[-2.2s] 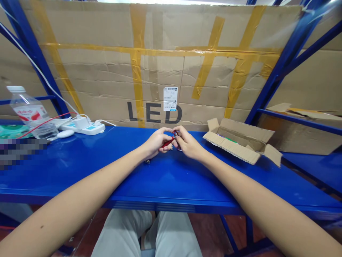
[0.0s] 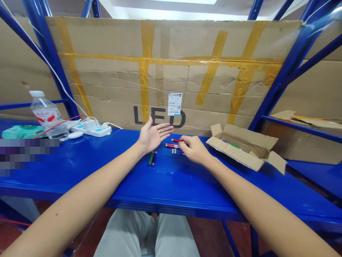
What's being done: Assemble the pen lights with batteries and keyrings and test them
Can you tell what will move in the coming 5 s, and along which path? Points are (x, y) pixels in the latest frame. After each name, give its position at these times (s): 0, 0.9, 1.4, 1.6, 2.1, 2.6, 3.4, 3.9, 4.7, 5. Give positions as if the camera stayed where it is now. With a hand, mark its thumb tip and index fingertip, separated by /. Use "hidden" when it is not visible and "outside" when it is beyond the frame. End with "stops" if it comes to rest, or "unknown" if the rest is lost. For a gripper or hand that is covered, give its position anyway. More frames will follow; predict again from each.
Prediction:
purple pen light: (154, 158) (154, 158) (154, 158) (154, 158) (154, 158) (154, 158) (154, 158) (154, 158) (154, 158) (167, 160)
left hand: (152, 115)/(170, 122) (153, 115)/(173, 123) (155, 116)/(174, 125) (155, 116)/(174, 125) (158, 116)/(174, 126) (174, 137)/(176, 139) (170, 139)/(170, 142) (174, 143)/(174, 141) (156, 150)/(159, 152) (161, 152)/(164, 153)
right hand: (180, 142)/(181, 148) (179, 142)/(181, 149) (179, 141)/(183, 149) (179, 141)/(183, 149) (179, 140)/(186, 148) (181, 140)/(179, 137) (182, 142)/(180, 144) (186, 144)/(180, 140) (159, 163)/(153, 162) (160, 170)/(164, 171)

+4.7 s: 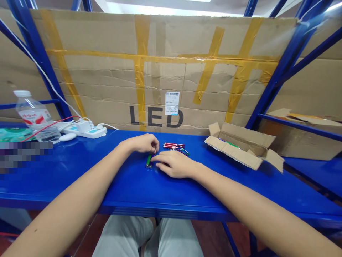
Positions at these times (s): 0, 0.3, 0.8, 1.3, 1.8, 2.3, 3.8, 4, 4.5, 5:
purple pen light: (152, 161) (165, 162) (188, 164) (187, 157) (183, 151) stops
left hand: (153, 151)/(156, 153) (159, 153)/(161, 154) (172, 153)/(169, 155) (167, 154)/(169, 159) (168, 156)/(169, 159) (170, 155)/(172, 156) (183, 148)/(187, 148) (183, 149)/(186, 148) (173, 154)/(169, 157) (171, 154)/(171, 154)
right hand: (156, 165)/(150, 164) (158, 172)/(162, 173) (196, 169)/(191, 162) (194, 162)/(190, 156) (181, 156)/(181, 153) (181, 156)/(180, 156) (178, 152)/(175, 152) (178, 151)/(176, 152) (180, 150)/(185, 154) (180, 153)/(185, 156)

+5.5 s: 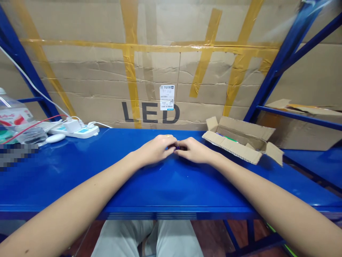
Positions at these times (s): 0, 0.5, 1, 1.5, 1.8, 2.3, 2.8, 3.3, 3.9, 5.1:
purple pen light: (180, 148) (179, 144) (177, 144) (179, 140) (180, 141) (181, 142) (182, 143) (178, 136) (163, 130) (166, 144)
purple end cap with keyring: hidden hidden hidden (181, 154) (181, 154) (181, 154) (181, 154) (181, 154) (180, 153) (177, 136)
left hand: (175, 148)/(178, 149) (154, 154)/(154, 157) (172, 143)/(173, 145) (172, 139)/(172, 141) (174, 140)/(173, 143) (175, 142)/(175, 144) (175, 142)/(174, 144) (178, 147)/(182, 133) (168, 140)/(166, 122) (172, 139)/(172, 141)
right hand: (176, 151)/(177, 155) (174, 147)/(180, 152) (176, 148)/(177, 151) (180, 141)/(178, 139) (180, 140)/(178, 143) (180, 144)/(180, 143) (176, 144)/(180, 143) (175, 138)/(181, 136) (182, 151)/(181, 154) (180, 138)/(172, 134)

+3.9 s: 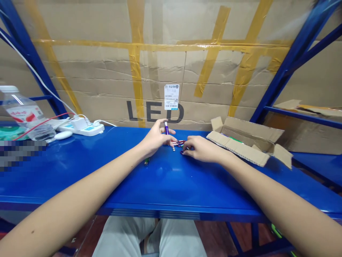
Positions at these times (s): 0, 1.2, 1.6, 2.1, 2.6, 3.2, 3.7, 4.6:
purple pen light: (167, 129) (170, 143) (173, 146) (175, 144) (173, 142) (177, 139) (181, 136) (177, 141)
purple end cap with keyring: (184, 152) (181, 136) (182, 134) (182, 135) (180, 135) hidden hidden hidden
left hand: (172, 139)/(170, 121) (176, 139)/(176, 140) (179, 140)/(182, 139) (181, 139)/(181, 138) (179, 137)/(181, 137) (177, 132)/(173, 136) (157, 114)/(171, 124) (154, 113)/(173, 123)
right hand: (185, 151)/(184, 153) (184, 137)/(176, 134) (182, 135)/(180, 134) (182, 135)/(179, 135) (182, 136)/(179, 135) (180, 143)/(178, 141) (182, 139)/(180, 143) (179, 143)/(175, 145)

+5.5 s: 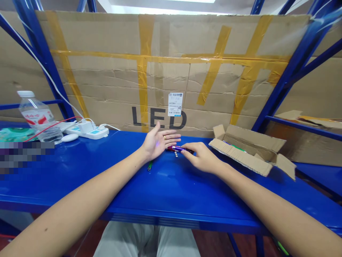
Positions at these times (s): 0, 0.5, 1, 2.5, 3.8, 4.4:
purple pen light: (180, 148) (181, 148) (181, 148) (183, 143) (173, 144) hidden
left hand: (160, 121)/(178, 130) (160, 121)/(179, 130) (160, 121)/(179, 130) (165, 122)/(178, 132) (158, 137)/(161, 137) (156, 157)/(158, 156)
right hand: (181, 151)/(176, 152) (181, 150)/(177, 152) (182, 150)/(176, 152) (185, 146)/(179, 143) (175, 142)/(173, 145) (165, 152)/(169, 158)

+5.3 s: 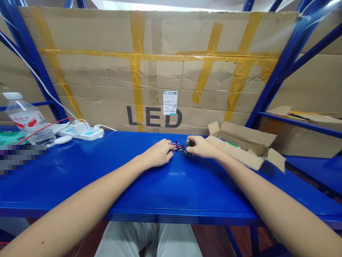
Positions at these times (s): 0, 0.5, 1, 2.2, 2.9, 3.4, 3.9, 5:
green pen light: (189, 143) (192, 141) (183, 151) (183, 152) (183, 148) (182, 149) (180, 153) (183, 152)
stack of button batteries: (172, 153) (171, 156) (169, 159) stops
right hand: (189, 150)/(190, 148) (191, 146)/(192, 146) (183, 156)/(182, 155) (179, 157)/(175, 155) (181, 150)/(178, 149) (181, 152)/(178, 151) (179, 158)/(177, 156) (182, 157)/(179, 154)

